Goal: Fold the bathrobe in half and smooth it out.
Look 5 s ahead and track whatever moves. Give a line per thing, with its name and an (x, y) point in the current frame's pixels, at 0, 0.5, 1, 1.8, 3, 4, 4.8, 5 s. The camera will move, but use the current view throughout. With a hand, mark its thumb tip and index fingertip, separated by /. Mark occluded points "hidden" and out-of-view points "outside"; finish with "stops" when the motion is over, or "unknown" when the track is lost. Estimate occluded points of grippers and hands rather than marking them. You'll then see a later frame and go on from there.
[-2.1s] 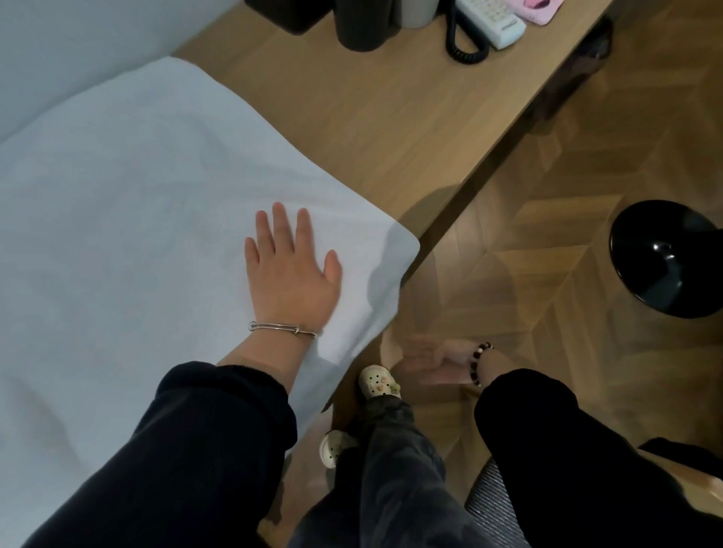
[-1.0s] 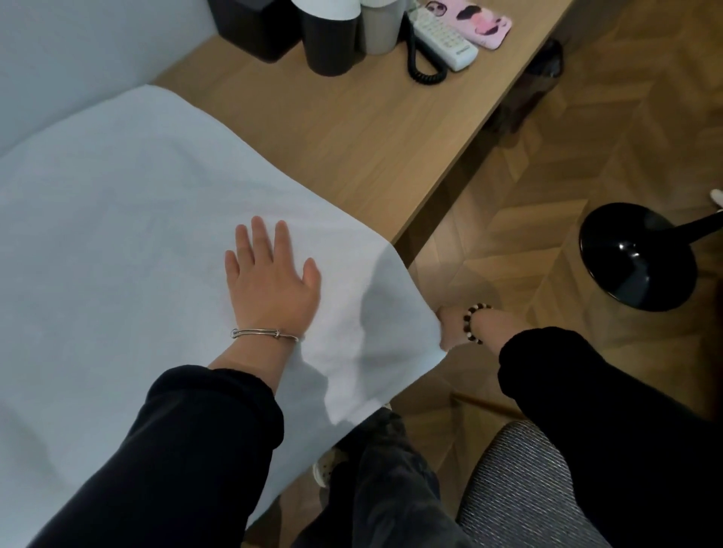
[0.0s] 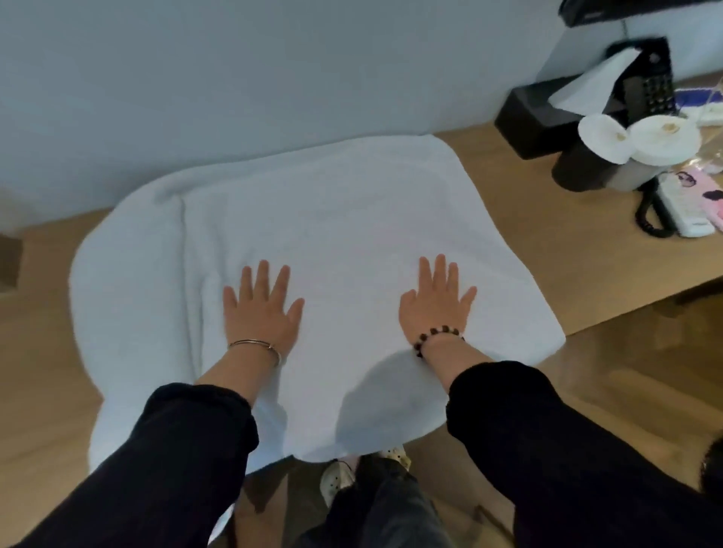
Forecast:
white bathrobe: (322, 299) (322, 299) (294, 303) (203, 314) (193, 267) (231, 283) (234, 285) (203, 295)
left hand: (296, 297)/(282, 263) (237, 334)/(230, 300) (114, 401)/(104, 397) (93, 401)/(93, 427) (87, 381)/(50, 369) (90, 344)/(84, 336) (111, 331)/(67, 312) (109, 333)/(63, 315)
right hand: (416, 293)/(429, 259) (312, 305)/(315, 266) (209, 328)/(187, 291) (76, 365)/(62, 365) (99, 309)/(93, 289) (138, 291)/(112, 272) (85, 237)/(93, 231) (36, 203)/(8, 184)

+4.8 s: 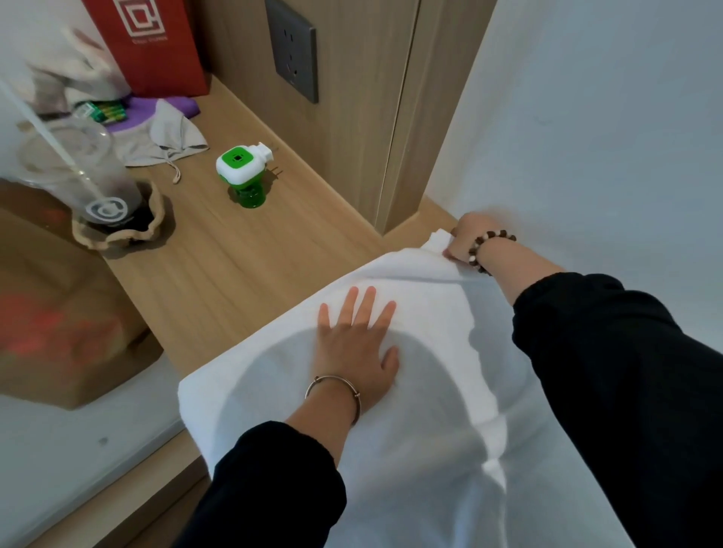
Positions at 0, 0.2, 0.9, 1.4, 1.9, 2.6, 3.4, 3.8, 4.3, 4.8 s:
white bathrobe: (508, 441) (501, 448) (526, 521) (526, 521) (526, 521) (582, 547) outside stops
left hand: (393, 342)/(390, 294) (390, 341)/(386, 292) (405, 354)/(414, 311) (443, 416)/(465, 374) outside outside outside outside outside/(512, 515) (355, 502)/(367, 445)
right hand: (452, 248)/(458, 247) (473, 211)/(476, 183) (528, 361)/(554, 333) (563, 419)/(588, 386) outside outside outside outside outside outside

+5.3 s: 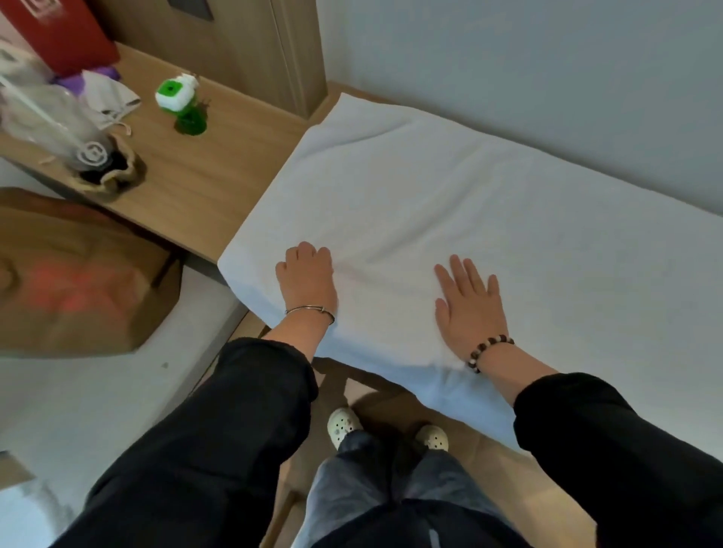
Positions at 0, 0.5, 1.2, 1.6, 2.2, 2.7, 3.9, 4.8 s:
white bathrobe: (508, 282) (508, 282) (437, 250) (404, 260) (419, 275) (566, 343) (591, 340) (446, 230)
left hand: (327, 265)/(322, 255) (400, 327)/(399, 288) (262, 278)/(239, 274) (265, 293)/(248, 280) (249, 314)/(241, 326) (288, 337)/(294, 366) (400, 347)/(368, 340) (403, 69)/(415, 45)
right hand: (441, 296)/(443, 263) (459, 315)/(467, 283) (301, 248)/(277, 213) (279, 245)/(258, 229) (303, 191)/(309, 203) (420, 160)/(428, 169) (453, 283)/(410, 257) (559, 98)/(554, 82)

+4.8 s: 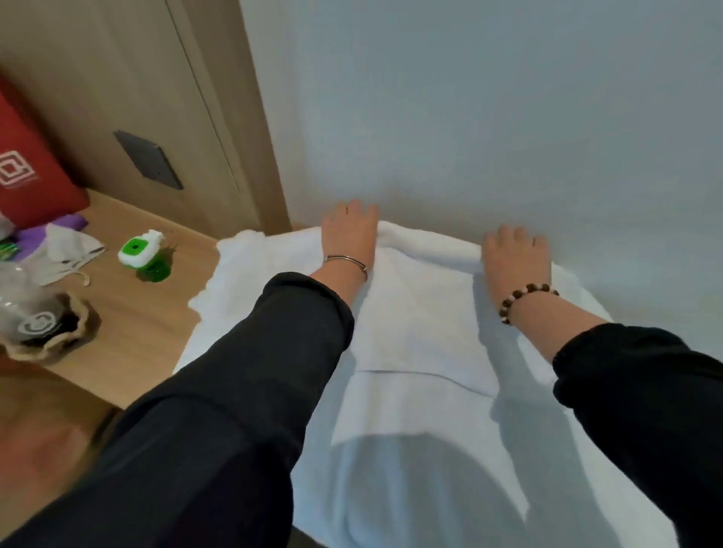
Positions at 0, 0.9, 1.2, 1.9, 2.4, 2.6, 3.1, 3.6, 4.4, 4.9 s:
white bathrobe: (412, 379) (407, 408) (405, 410) (407, 441) (455, 426) (470, 417) (480, 428) (463, 416) (464, 404) (468, 406)
left hand: (358, 234)/(368, 213) (408, 377)/(427, 343) (336, 351)/(348, 319) (323, 474)/(336, 414) (402, 413)/(420, 370) (423, 402)/(436, 358) (268, 358)/(279, 352) (283, 381)/(267, 346) (282, 380)/(271, 344) (252, 377)/(268, 359)
right hand: (498, 262)/(491, 246) (494, 408)/(493, 366) (503, 383)/(493, 355) (523, 511)/(503, 449) (589, 487)/(568, 421) (591, 469)/(585, 408) (453, 417)/(441, 377) (364, 403)/(351, 340) (389, 306)/(382, 300) (355, 387)/(331, 347)

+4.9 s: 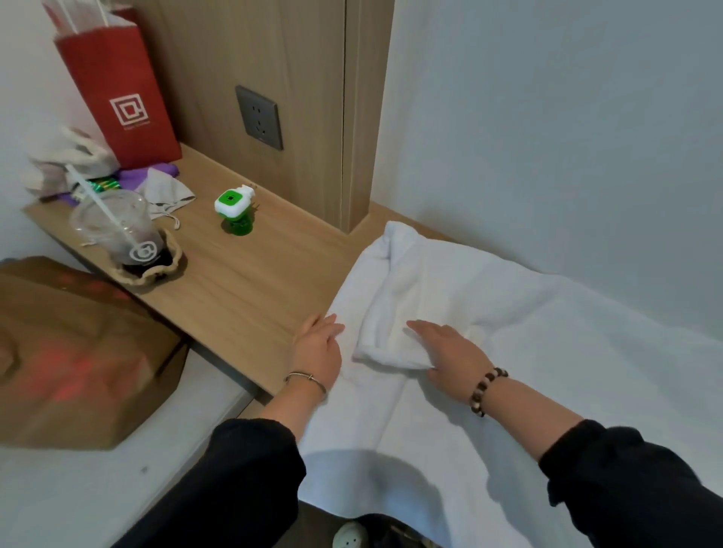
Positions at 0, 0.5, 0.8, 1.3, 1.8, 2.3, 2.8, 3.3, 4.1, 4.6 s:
white bathrobe: (542, 401) (566, 418) (569, 410) (537, 371) (524, 351) (539, 382) (559, 434) (549, 431) (571, 460) (569, 461)
left hand: (324, 338)/(339, 324) (366, 276)/(360, 285) (351, 317)/(349, 310) (404, 241)/(392, 242) (315, 245)/(322, 243) (363, 293)/(351, 304) (371, 356)/(359, 366) (326, 352)/(334, 346) (304, 403)/(298, 376) (325, 368)/(314, 378)
right hand: (428, 363)/(408, 321) (508, 369)/(494, 342) (461, 390)/(460, 389) (434, 303)/(438, 260) (431, 310)/(435, 265) (442, 305)/(441, 280) (497, 430)/(507, 382) (592, 417)/(581, 394) (482, 495)/(474, 423) (469, 498)/(475, 422)

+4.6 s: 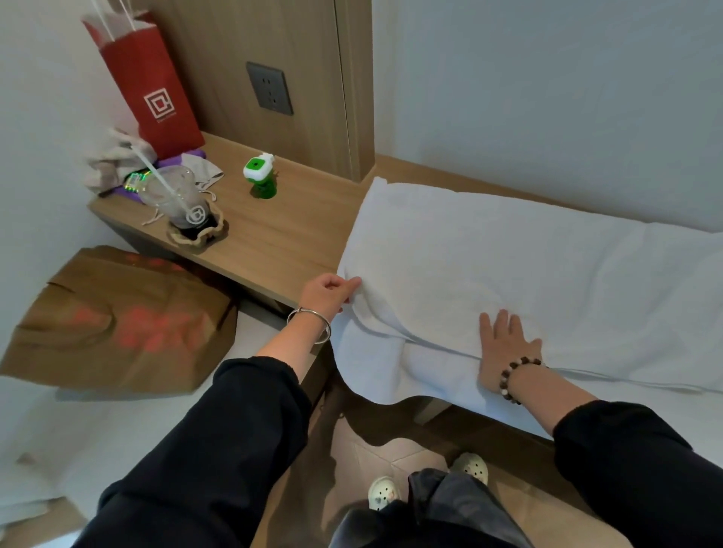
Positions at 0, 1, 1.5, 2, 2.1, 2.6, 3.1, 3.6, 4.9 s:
white bathrobe: (565, 316) (567, 317) (567, 321) (553, 276) (553, 275) (564, 288) (574, 301) (561, 313) (486, 294)
left hand: (357, 278)/(349, 287) (322, 319)/(323, 298) (380, 316)/(369, 281) (400, 270)/(397, 243) (399, 280)/(397, 245) (357, 251)/(374, 238) (328, 300)/(348, 294) (325, 329)/(334, 317) (480, 320)/(476, 289)
right hand: (489, 369)/(488, 313) (493, 361)/(487, 310) (511, 357)/(492, 307) (503, 308)/(492, 257) (509, 310)/(491, 255) (539, 278)/(524, 264) (565, 318)/(538, 294) (488, 370)/(477, 350) (712, 390)/outside

